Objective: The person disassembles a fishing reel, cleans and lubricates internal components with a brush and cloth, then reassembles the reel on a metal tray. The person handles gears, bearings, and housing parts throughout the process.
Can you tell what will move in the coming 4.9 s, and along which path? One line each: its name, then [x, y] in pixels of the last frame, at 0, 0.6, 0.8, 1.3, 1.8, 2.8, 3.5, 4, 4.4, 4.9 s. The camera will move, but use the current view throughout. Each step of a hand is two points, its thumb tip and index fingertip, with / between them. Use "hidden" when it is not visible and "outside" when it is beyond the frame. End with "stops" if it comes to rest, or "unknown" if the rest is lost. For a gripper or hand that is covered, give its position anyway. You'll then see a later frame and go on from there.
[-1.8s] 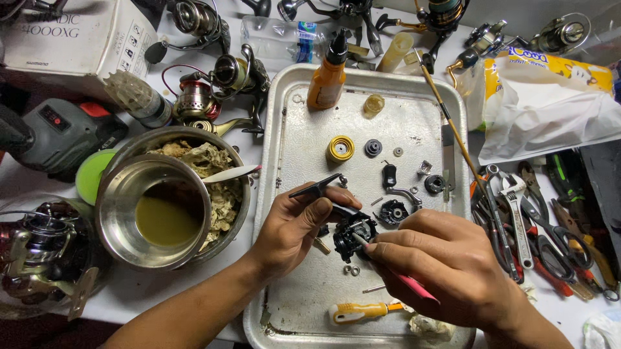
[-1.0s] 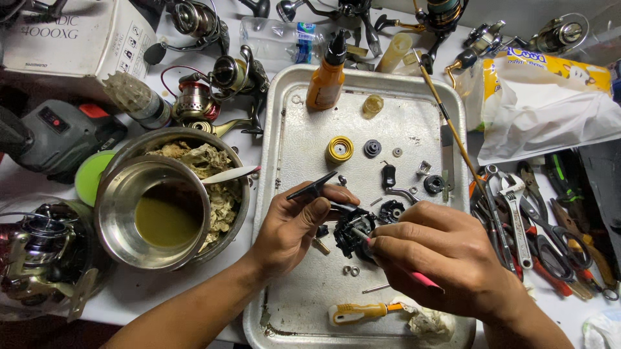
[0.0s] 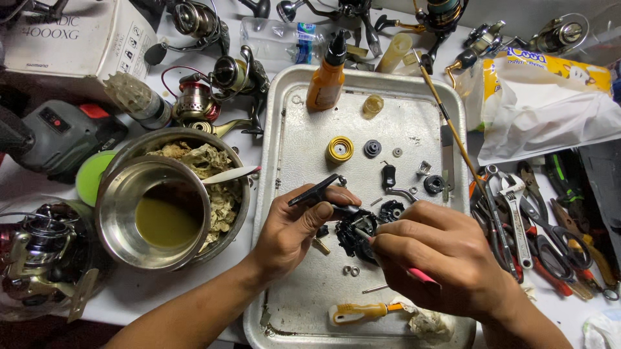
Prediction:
black fishing reel body: [354, 231] [353, 231] [354, 231] [356, 231] [359, 230] [335, 232] [335, 233] [336, 240] [345, 247] [345, 255]
small pink-handled brush: [400, 262] [420, 264] [421, 265] [460, 274] [528, 218] [411, 119] [399, 123] stops
left hand: [327, 208]/[344, 202] [325, 201]/[345, 202] [325, 201]/[344, 200] [329, 212]/[344, 204] [342, 228]/[353, 212] [316, 187]/[332, 186] [314, 188]/[331, 189] [315, 192]/[330, 193] [321, 199]/[336, 198] [325, 204]/[341, 204]
right hand: [378, 253]/[376, 245] [391, 250]/[385, 246] [391, 252]/[388, 247] [424, 255]/[420, 251] [496, 207]/[484, 196] [418, 129]/[418, 110] [403, 131]/[407, 116] [416, 229]/[420, 218] [421, 261]/[422, 247] [408, 264]/[408, 236]

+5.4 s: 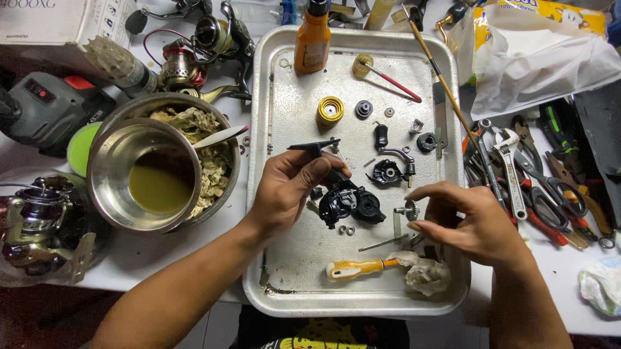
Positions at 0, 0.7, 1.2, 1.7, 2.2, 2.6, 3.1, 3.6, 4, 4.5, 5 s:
black fishing reel body: [337, 201] [307, 216] [310, 227] [308, 251] stops
silver drive gear with shaft: [409, 210] [426, 217] [441, 302] [466, 281] [413, 207] [400, 204] [391, 213] [384, 216] [386, 220] [383, 218] [402, 200]
crumpled stained white cloth: [424, 273] [424, 273] [420, 273] [408, 254] [375, 192] [376, 200] [372, 214] [371, 216] [371, 222] [364, 215] [357, 183]
left hand: [326, 163]/[341, 165] [325, 200]/[324, 175] [331, 239]/[323, 225] [404, 298]/[414, 231] [385, 211]/[390, 190] [382, 210]/[386, 194] [377, 215]/[379, 207] [369, 218]/[371, 210] [372, 219]/[378, 215] [363, 222]/[381, 195] [355, 182]/[352, 151]
right hand: [410, 231]/[407, 203] [428, 233]/[423, 211] [448, 318]/[434, 295] [480, 301]/[448, 259] [411, 228]/[413, 198] [399, 222]/[406, 195] [390, 224]/[397, 203] [386, 228]/[390, 202] [383, 236]/[386, 218] [381, 231]/[386, 213] [408, 213]/[403, 197]

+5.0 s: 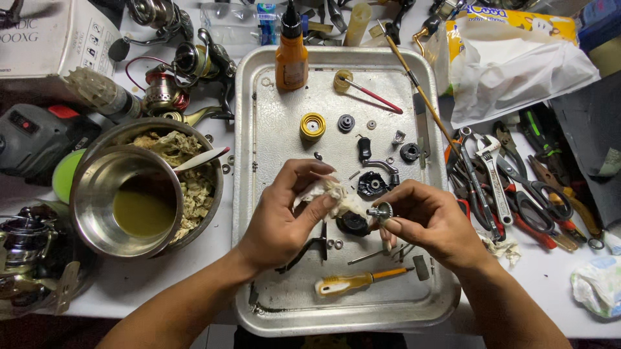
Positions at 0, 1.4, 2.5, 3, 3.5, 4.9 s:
black fishing reel body: [289, 260] [306, 239] [302, 214] [313, 226] [314, 225] [290, 184]
silver drive gear with shaft: [382, 211] [441, 246] [359, 279] [334, 268] [334, 237] [348, 180]
crumpled stained white cloth: [335, 197] [420, 236] hidden [431, 240] stops
left hand: [331, 197]/[328, 166] [316, 252]/[305, 233] [321, 199]/[320, 181] [326, 186]/[323, 197] [317, 184]/[335, 200] [307, 194]/[307, 146]
right hand: [388, 224]/[383, 208] [448, 255]/[439, 230] [377, 288]/[358, 263] [341, 281]/[335, 248] [342, 250]/[345, 218] [356, 180]/[357, 161]

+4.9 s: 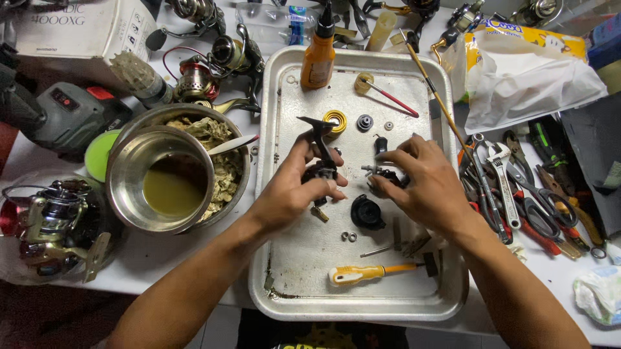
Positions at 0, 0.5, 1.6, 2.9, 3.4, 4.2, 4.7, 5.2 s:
black fishing reel body: [319, 173] [338, 175] [336, 185] [292, 183] [297, 195] [284, 192] [315, 209] [309, 261]
silver drive gear with shaft: [375, 172] [358, 155] stops
crumpled stained white cloth: [423, 240] [423, 240] [438, 224] [432, 223] [443, 225] [443, 225] hidden hidden
small brass pinion gear: [319, 214] [319, 214] [319, 214] [319, 214] [319, 214] [368, 205] [405, 198] [385, 214]
left hand: [334, 183]/[334, 140] [351, 199]/[343, 131] [325, 153]/[347, 165] [296, 152]/[305, 158] [305, 163]/[301, 174] [313, 172]/[299, 164] [331, 200]/[315, 201] [347, 210]/[341, 195]
right hand: [375, 176]/[378, 159] [363, 163]/[366, 144] [447, 237]/[462, 231] [439, 242]/[440, 223] [421, 248]/[446, 208] [363, 257]/[364, 242] [408, 204]/[409, 197] [387, 217]/[384, 209]

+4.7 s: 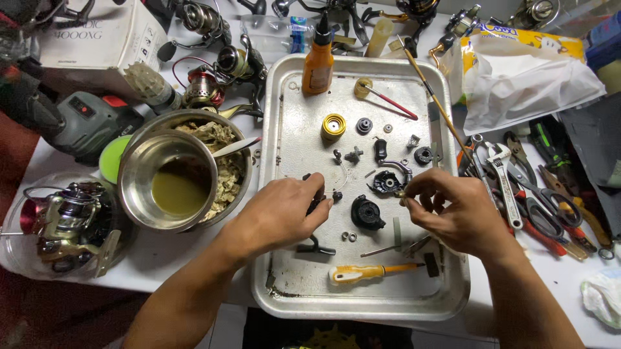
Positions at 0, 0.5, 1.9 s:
black fishing reel body: [312, 206] [306, 255] [306, 255]
small brass pinion gear: [401, 195] [381, 208] [369, 206]
left hand: [329, 197]/[314, 200] [344, 207]/[338, 192] [363, 219]/[364, 207]
right hand: [405, 201]/[405, 194] [384, 213]/[380, 206] [377, 230]/[373, 207]

